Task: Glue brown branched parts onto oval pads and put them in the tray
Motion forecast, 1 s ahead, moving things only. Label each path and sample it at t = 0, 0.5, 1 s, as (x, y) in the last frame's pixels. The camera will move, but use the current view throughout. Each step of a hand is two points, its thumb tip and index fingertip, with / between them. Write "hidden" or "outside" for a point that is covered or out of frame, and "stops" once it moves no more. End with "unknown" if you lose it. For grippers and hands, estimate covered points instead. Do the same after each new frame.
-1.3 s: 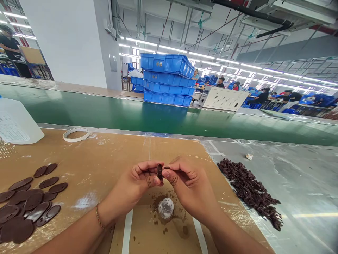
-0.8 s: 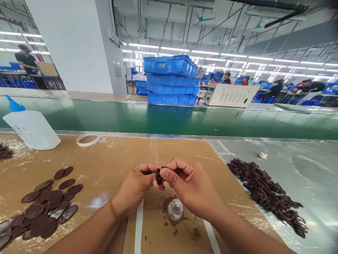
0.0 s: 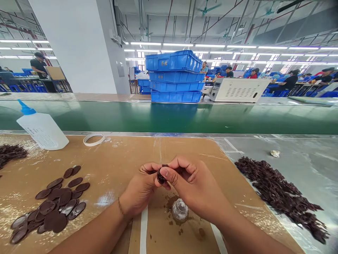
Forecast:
left hand: (169, 177)/(164, 174) (173, 177)/(171, 168) (172, 180)/(166, 175)
right hand: (161, 168)/(165, 182) (169, 166)/(160, 177) (163, 169)/(158, 181)

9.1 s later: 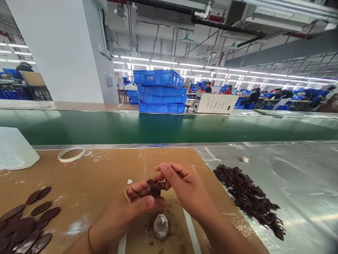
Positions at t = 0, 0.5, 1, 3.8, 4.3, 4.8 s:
right hand: (161, 162)/(156, 173) (161, 165)/(156, 178) (160, 166)/(155, 179) outside (223, 176)/(227, 177) (212, 167)/(214, 166)

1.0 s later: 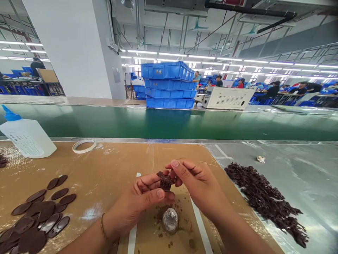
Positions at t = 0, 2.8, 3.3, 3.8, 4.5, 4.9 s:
brown branched part: hidden hidden hidden hidden (178, 196) (171, 210)
right hand: (171, 161)/(165, 174) outside (235, 175)/(239, 177) (223, 165)/(225, 164) (177, 195)/(175, 191) (173, 213)/(167, 213)

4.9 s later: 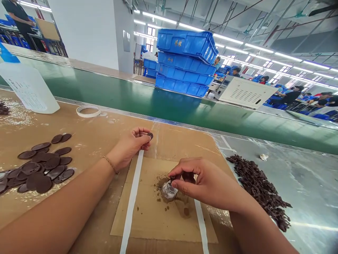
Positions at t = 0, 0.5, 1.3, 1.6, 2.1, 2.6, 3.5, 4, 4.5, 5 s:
brown oval pad: (149, 136) (148, 138) (173, 149) (178, 157) (163, 141) (158, 137) (179, 157) (178, 158) (177, 160) (177, 157)
brown branched part: (174, 181) (173, 181) (191, 154) (192, 153) (187, 170) (176, 180) (187, 154) (183, 157) (180, 159) (179, 155)
left hand: (155, 136)/(150, 132) (152, 135)/(148, 132) (177, 159)/(177, 143) (181, 167)/(184, 149) (168, 150)/(166, 138) (164, 145)/(159, 132) (179, 166)/(184, 150) (182, 164)/(184, 151) (181, 163)/(183, 153) (181, 162)/(181, 151)
right hand: (176, 184)/(169, 182) (175, 184)/(167, 185) (192, 147)/(187, 147) (194, 147)/(189, 145) (184, 170)/(178, 169) (174, 181)/(167, 183) (188, 155)/(185, 150) (185, 158)/(181, 157) (181, 158)/(179, 161) (178, 156)/(177, 161)

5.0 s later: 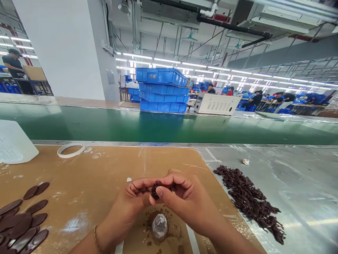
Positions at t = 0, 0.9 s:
brown oval pad: (156, 190) (148, 205)
brown branched part: (158, 188) (149, 200)
left hand: (160, 195)/(161, 182) (155, 192)/(148, 193)
right hand: (156, 190)/(156, 195) (147, 203)/(160, 213)

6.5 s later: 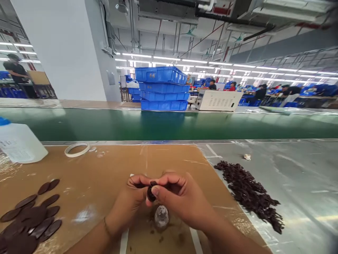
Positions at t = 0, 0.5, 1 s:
brown oval pad: (151, 193) (159, 186) (158, 179)
brown branched part: (153, 189) (160, 183) (158, 177)
left hand: (158, 186)/(150, 186) (162, 192)/(161, 182) (159, 188)/(161, 172)
right hand: (150, 189)/(154, 196) (161, 178)/(157, 183) (172, 163)/(174, 183)

